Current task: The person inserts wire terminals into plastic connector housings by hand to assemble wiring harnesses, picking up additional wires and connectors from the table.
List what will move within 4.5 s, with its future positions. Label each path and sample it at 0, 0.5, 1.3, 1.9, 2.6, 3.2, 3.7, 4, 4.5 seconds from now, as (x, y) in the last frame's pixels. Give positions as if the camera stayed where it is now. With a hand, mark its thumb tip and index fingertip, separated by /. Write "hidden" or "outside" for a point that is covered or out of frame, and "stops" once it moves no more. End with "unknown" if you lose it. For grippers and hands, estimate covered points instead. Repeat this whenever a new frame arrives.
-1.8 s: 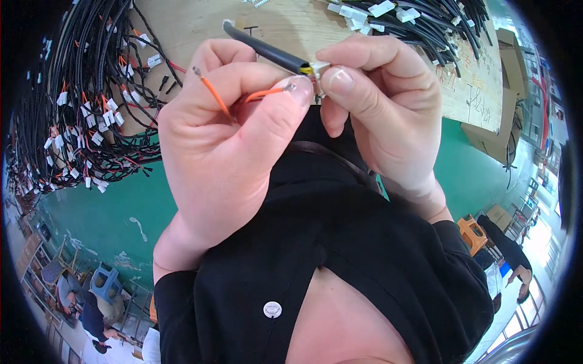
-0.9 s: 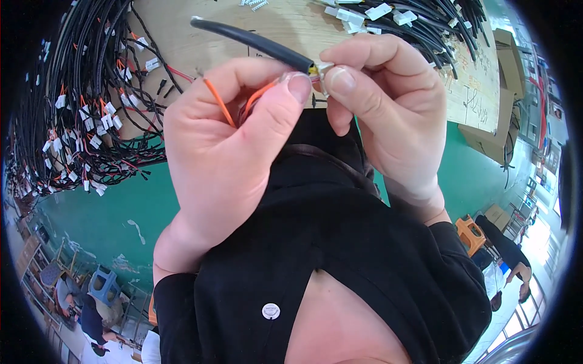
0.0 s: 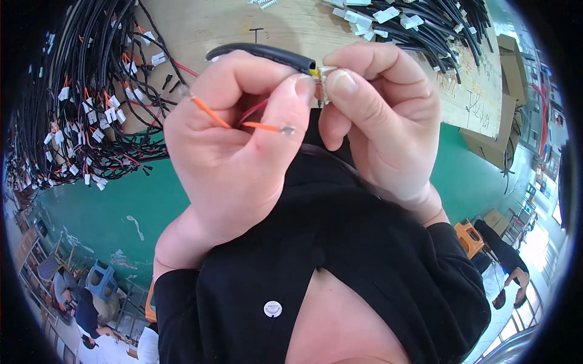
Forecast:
short black cable with white connectors: (264, 51) (269, 59) (253, 28) (280, 36) (267, 35) (276, 41) (274, 48) (272, 48) (281, 45)
long black cable with orange and red wires: (241, 120) (243, 129) (263, 115) (240, 94) (245, 88) (246, 108) (247, 112) (244, 110) (253, 111)
left hand: (290, 88)/(297, 98) (290, 99)/(298, 109) (272, 70)/(277, 53) (293, 78)/(301, 63) (279, 71)/(279, 52) (293, 82)/(293, 73) (288, 84)/(288, 84) (288, 78)/(288, 78) (296, 81)/(302, 75)
right hand: (341, 77)/(326, 61) (344, 87)/(335, 64) (348, 35)/(323, 22) (330, 65)/(311, 45) (347, 51)/(315, 19) (352, 41)/(324, 22) (350, 31)/(310, 27) (345, 37)/(319, 28) (343, 56)/(327, 35)

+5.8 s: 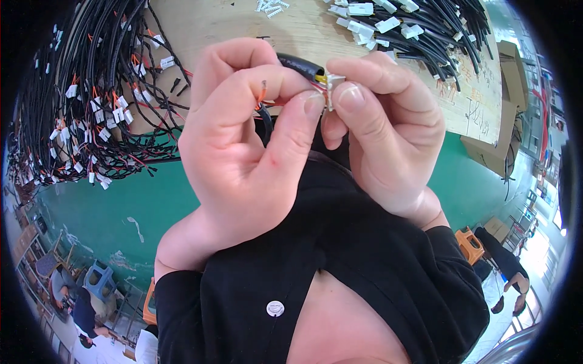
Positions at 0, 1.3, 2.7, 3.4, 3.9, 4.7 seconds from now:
short black cable with white connectors: (290, 61) (293, 30) (293, 62) (285, 133) (190, 164) (300, 115)
long black cable with orange and red wires: (263, 118) (297, 62) (268, 129) (276, 153) (208, 120) (261, 98)
left hand: (304, 103)/(308, 90) (257, 93)/(274, 77) (307, 96)/(308, 121) (314, 137)/(302, 96) (104, 76)/(126, 58) (232, 88)/(250, 69)
right hand: (346, 92)/(328, 65) (371, 46)/(338, 30) (359, 93)/(349, 65) (329, 122)/(319, 113) (279, 13)/(278, 10) (295, 62)/(268, 32)

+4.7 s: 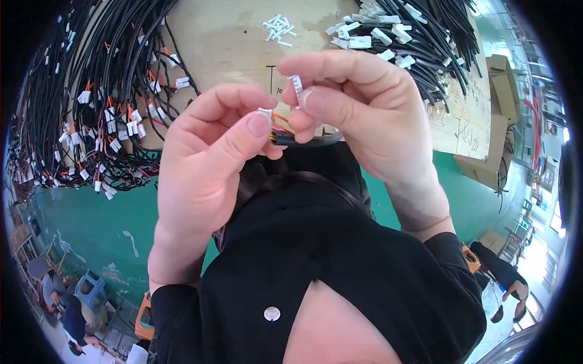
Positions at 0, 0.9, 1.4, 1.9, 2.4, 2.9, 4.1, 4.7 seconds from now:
short black cable with white connectors: (314, 141) (329, 166) (334, 143) (337, 144) (343, 147) (338, 146) (315, 176) (358, 139)
long black cable with orange and red wires: (282, 126) (314, 156) (305, 135) (317, 133) (318, 133) hidden hidden (320, 142)
small white comb-shaped retainer clip: (297, 90) (299, 118) (315, 140) (303, 131) (307, 130) (312, 137) (308, 173) (309, 150)
left hand: (260, 115)/(273, 99) (294, 134)/(300, 112) (277, 126)/(296, 104) (276, 128)/(284, 102) (278, 130)/(288, 106) (293, 136)/(306, 135) (302, 170)/(305, 173) (288, 146)/(299, 153)
right hand: (312, 97)/(291, 68) (313, 134)/(298, 96) (318, 164)/(314, 118) (308, 143)/(304, 111) (309, 146)/(314, 112) (311, 149)/(319, 117) (313, 187)/(316, 157) (322, 162)/(329, 142)

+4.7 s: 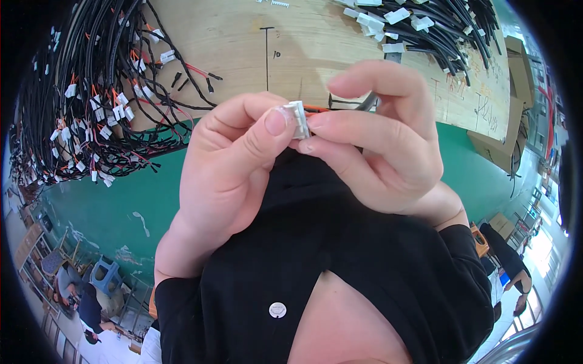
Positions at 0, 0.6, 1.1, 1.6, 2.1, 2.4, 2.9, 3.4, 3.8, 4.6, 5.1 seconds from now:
short black cable with white connectors: (364, 106) (333, 116) (332, 92) (325, 100) (310, 92) (311, 97) (309, 96) (334, 106) (313, 111) (327, 107) (302, 97)
long black cable with orange and red wires: (316, 109) (308, 112) (300, 111) (293, 114) (289, 112) (290, 116) (289, 118) (294, 117) (322, 112) (313, 125) (307, 134)
small white comb-shaped retainer clip: (302, 120) (309, 133) (313, 143) (318, 172) (313, 165) (319, 169) (315, 159) (300, 123) (289, 97) (300, 88) (279, 85)
left hand: (275, 116)/(291, 125) (286, 139)/(293, 134) (298, 155)/(294, 132) (304, 175)/(288, 143) (303, 171)/(282, 141) (304, 173)/(281, 149) (309, 168)/(281, 142) (295, 171)/(281, 143) (233, 88)/(280, 73) (259, 88)/(296, 79) (239, 74)/(264, 92)
right hand: (321, 134)/(327, 110) (329, 150)/(326, 129) (334, 169)/(322, 147) (334, 170)/(350, 164) (332, 160)/(340, 161) (338, 151)/(346, 163) (331, 152)/(338, 155) (326, 154)/(315, 150) (330, 125)/(309, 82) (333, 98)/(313, 74) (317, 117)/(289, 73)

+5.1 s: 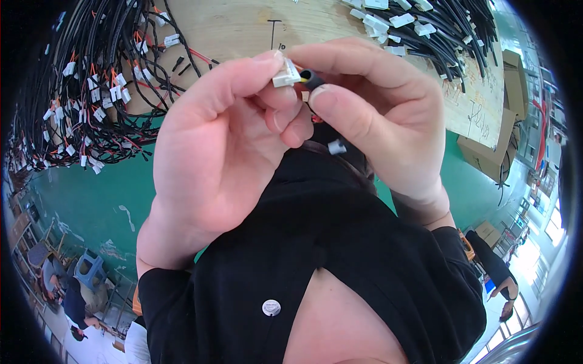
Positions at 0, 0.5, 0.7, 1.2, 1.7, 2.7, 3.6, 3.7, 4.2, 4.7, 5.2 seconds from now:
short black cable with white connectors: (314, 84) (309, 81) (327, 124) (279, 140) (306, 150) (324, 168) (327, 168) (322, 166) (306, 147) (308, 126) (457, 13)
long black cable with orange and red wires: (317, 120) (317, 122) (313, 112) (317, 122) (321, 132) (301, 160) (308, 172) (303, 167) (248, 147) (279, 122) (356, 114)
small white comb-shaped retainer clip: (292, 70) (294, 75) (295, 117) (288, 123) (322, 107) (335, 103) (317, 96) (317, 96) (319, 127) (333, 87) hidden
left hand: (253, 55)/(279, 74) (250, 51)/(282, 75) (263, 98)/(272, 124) (247, 97)/(273, 103) (284, 118)/(280, 73) (289, 122)/(277, 85) (261, 98)/(276, 88) (271, 102)/(277, 85) (271, 129)/(276, 91) (311, 131)/(306, 83) (266, 187)/(286, 175)
right hand: (326, 106)/(303, 60) (322, 96)/(300, 63) (306, 149)/(303, 89) (308, 137)/(297, 93) (333, 112)/(321, 75) (360, 82)/(303, 72) (340, 70)/(296, 88) (345, 76)/(298, 81) (328, 136)/(328, 88) (355, 91)/(334, 62) unknown

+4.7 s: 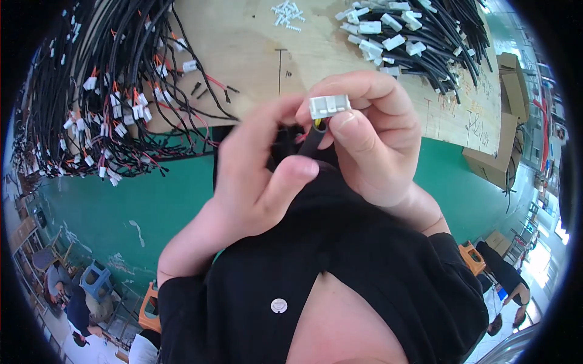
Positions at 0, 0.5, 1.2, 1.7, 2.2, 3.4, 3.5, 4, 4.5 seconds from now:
short black cable with white connectors: (312, 144) (440, 29) hidden hidden hidden hidden hidden hidden hidden
long black cable with orange and red wires: (288, 141) (351, 132) hidden hidden hidden hidden hidden hidden hidden
long black cable with orange and red wires: hidden hidden hidden outside (89, 73) (361, 134) (364, 133) (354, 130) (376, 114)
left hand: (315, 148)/(310, 108) (278, 195)/(294, 187) unknown

